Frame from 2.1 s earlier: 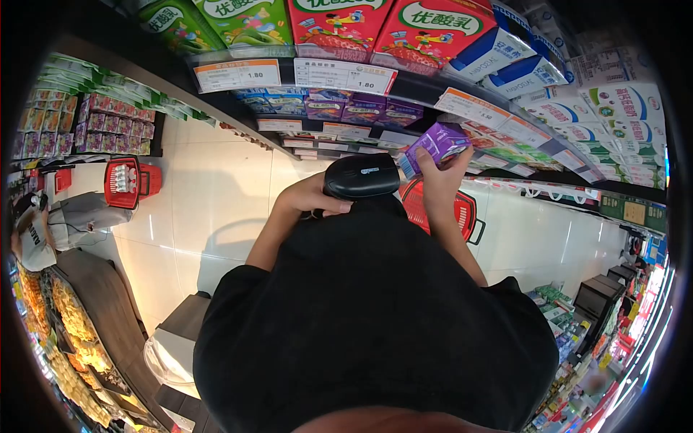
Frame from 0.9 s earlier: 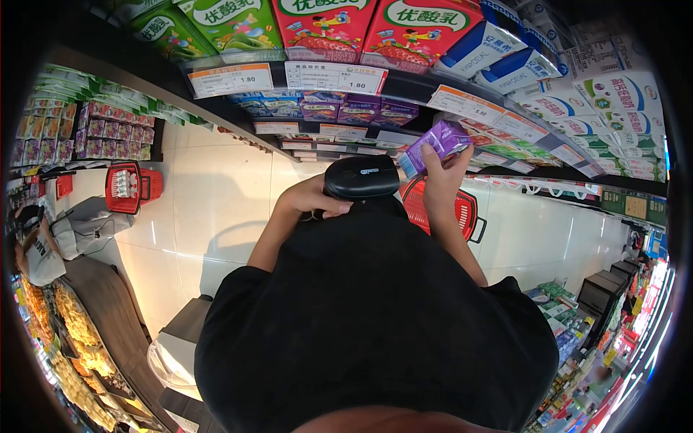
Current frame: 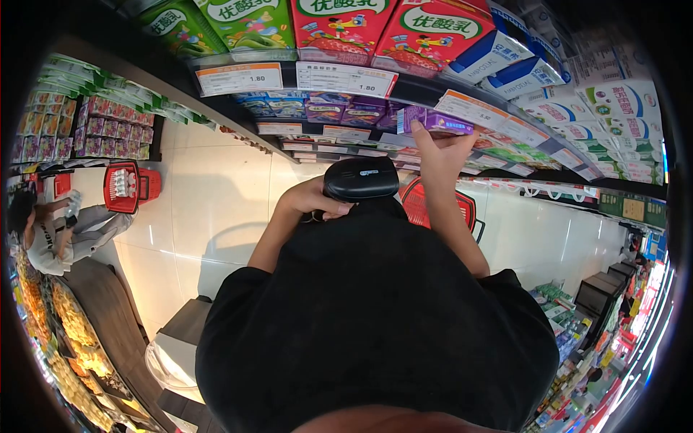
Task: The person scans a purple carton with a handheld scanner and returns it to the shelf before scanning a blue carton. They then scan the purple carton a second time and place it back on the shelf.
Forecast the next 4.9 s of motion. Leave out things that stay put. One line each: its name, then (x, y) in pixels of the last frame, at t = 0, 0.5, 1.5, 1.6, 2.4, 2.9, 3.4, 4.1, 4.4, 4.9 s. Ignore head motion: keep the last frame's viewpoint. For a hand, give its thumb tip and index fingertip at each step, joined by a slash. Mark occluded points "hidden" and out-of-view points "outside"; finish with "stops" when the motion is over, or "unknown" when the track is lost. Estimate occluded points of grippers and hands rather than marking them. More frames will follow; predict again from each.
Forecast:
black handheld barcode scanner: (361, 180) (355, 177) (353, 176) (355, 177) (353, 182) (372, 196) (408, 262) (386, 205) (353, 185) (376, 178)
purple drink carton: (435, 123) (399, 108) (403, 117) stops
blue and white yogurt carton: (493, 50) (493, 50) (493, 50) (493, 50) (493, 50) (493, 50) (493, 50) (493, 50) (493, 50) (520, 109)
left hand: (345, 212)/(359, 200) (341, 209)/(349, 201) (340, 207)/(348, 199) (340, 208)/(352, 200) (338, 213)/(352, 204) (358, 228)/(370, 216) (399, 286)/(401, 270) (372, 244)/(386, 211) (330, 222)/(355, 191) (357, 211)/(362, 198)
right hand: (414, 125)/(460, 108) (370, 107)/(389, 79) (406, 118)/(423, 94) (399, 121)/(415, 100) (445, 155)/(470, 145) (471, 123)/(518, 140) (474, 176)/(507, 174) (508, 163)/(519, 146) (527, 69)/outside (549, 152)/(588, 109)

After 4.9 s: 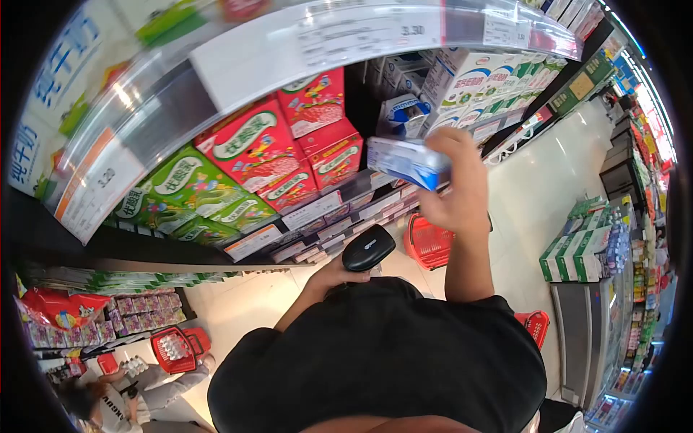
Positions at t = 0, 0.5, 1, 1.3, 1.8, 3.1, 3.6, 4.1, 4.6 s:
black handheld barcode scanner: (368, 249) (389, 237) (399, 228) (402, 233) (397, 238) (393, 234) (393, 234) (386, 230) (387, 227)
blue and white yogurt carton: (407, 162) (457, 195) (446, 197) (438, 194) (433, 193) (463, 201) (464, 205) (464, 208) (462, 214)
left hand: (369, 277)/(367, 267) (389, 264)/(400, 249) (405, 256)/(399, 231) (406, 260)/(398, 226) (401, 264)/(394, 226) (396, 261)/(393, 235) (397, 261)/(391, 234) (395, 256)/(392, 231) (399, 251)/(398, 231)
right hand: (432, 179)/(430, 142) (477, 203)/(467, 176) (453, 191)/(442, 182) (442, 192)/(445, 177) (429, 197)/(437, 181) (464, 187)/(460, 190) (478, 190)/(464, 195) (477, 191)/(458, 195) (483, 197)/(458, 198)

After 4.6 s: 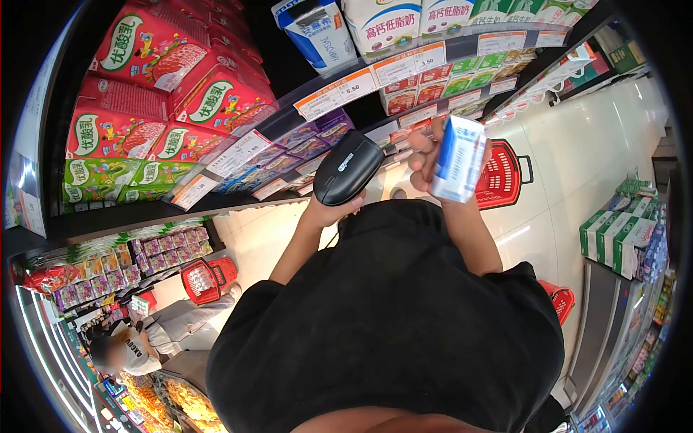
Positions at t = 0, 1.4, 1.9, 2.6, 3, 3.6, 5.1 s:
black handheld barcode scanner: (348, 169) (346, 167) (348, 167) (350, 168) (349, 169) (355, 174) (390, 181)
blue and white yogurt carton: (459, 159) (441, 149) (443, 148) (442, 148) (441, 148) (438, 148) (449, 137)
left hand: (362, 202)/(364, 174) (359, 201)/(362, 175) (361, 202)/(364, 176) (363, 202)/(366, 177) (363, 203)/(365, 178) (361, 209)/(366, 175) (388, 218)/(387, 187)
right hand: (490, 138)/(442, 135) (425, 148)/(438, 122) (427, 148)/(439, 121) (426, 148)/(437, 120) (425, 149)/(436, 121) (425, 143)/(436, 119) (443, 124)/(463, 121)

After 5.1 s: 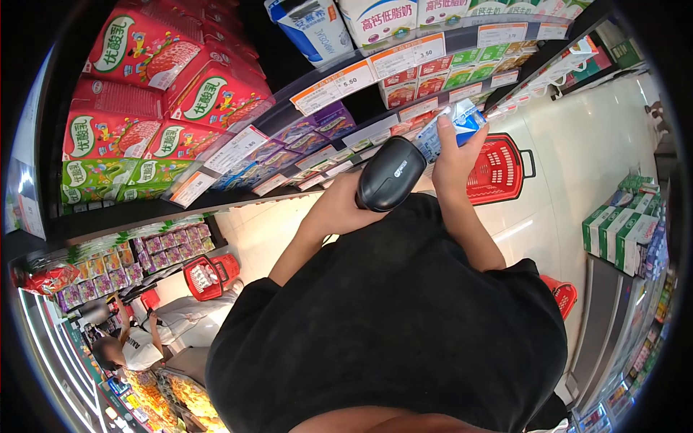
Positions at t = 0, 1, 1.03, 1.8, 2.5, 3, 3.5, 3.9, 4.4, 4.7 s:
black handheld barcode scanner: (390, 175) (380, 208) (381, 208) (382, 204) (366, 190) (347, 138) (339, 143) (340, 138) (342, 138) (347, 140)
blue and white yogurt carton: (449, 130) (226, 57) (229, 56) (256, 54) stops
blue and white yogurt carton: (310, 28) (310, 28) (310, 28) (310, 28) (480, 103) (474, 118) (444, 84) (430, 79) (423, 67) (434, 68)
left hand: (387, 213)/(386, 182) (373, 239)/(370, 223) (373, 240)/(371, 223) (371, 236)/(373, 215) (359, 219)/(369, 184) (342, 183)/(349, 135) (321, 189)/(331, 114) (325, 182)/(330, 115) (329, 182)/(334, 115) (335, 181)/(340, 116)
right hand: (443, 117)/(464, 114) (223, 99)/(165, 41) (226, 90)/(176, 39) (292, 25)/(227, 1) (535, 89)/(506, 32) (498, 91)/(460, 75) (423, 59)/(462, 27) (405, 64)/(438, 15) (402, 50)/(416, 2) (424, 50)/(430, 1)

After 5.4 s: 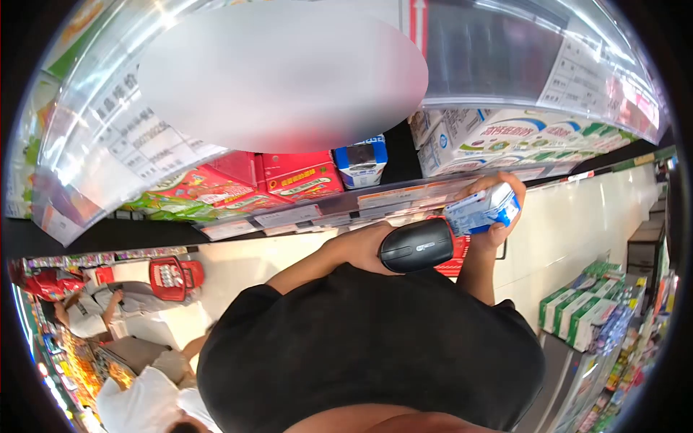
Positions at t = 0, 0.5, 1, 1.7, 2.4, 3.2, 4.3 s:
black handheld barcode scanner: (416, 246) (397, 253) (355, 280) (347, 292) (351, 290) (352, 288) (360, 287)
blue and white yogurt carton: (482, 210) (488, 216) (402, 200) (382, 180) (370, 190) hidden hidden
left hand: (394, 283)/(409, 246) (391, 286)/(398, 261) (355, 308)/(358, 286) (344, 318)/(346, 300) (346, 317)/(350, 299) (346, 314)/(351, 297) (354, 314)/(359, 297)
right hand: (499, 228)/(502, 168) (501, 237)/(535, 196) (364, 217)/(407, 191) (381, 204)/(387, 168) (363, 175)/(326, 136) (344, 207)/(333, 138) (318, 151)/(349, 119)

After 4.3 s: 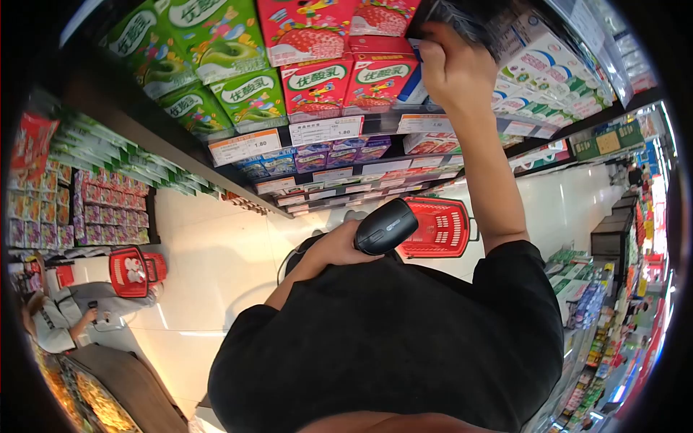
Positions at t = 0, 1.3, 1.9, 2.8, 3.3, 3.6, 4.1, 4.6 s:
black handheld barcode scanner: (386, 227) (375, 223) (374, 223) (349, 212) (350, 211) (348, 210) (350, 209) (336, 204)
purple drink carton: (374, 149) (374, 149) (374, 149) (374, 149) (374, 149) (366, 148) (360, 147) (394, 166)
left hand: (380, 259)/(383, 240) (371, 251)/(371, 233) (369, 253)/(369, 235) (350, 242)/(349, 220) (350, 240)/(349, 223) (350, 240)/(348, 221) (352, 240)/(350, 220) (338, 236)/(334, 202)
right hand: (402, 44)/(423, 32) (600, 309)/(584, 310) (607, 260)/(579, 268) (442, 149)/(422, 166) (362, 145)/(362, 132) (360, 148)/(361, 136) (368, 143)/(368, 136) (411, 171)/(384, 163)

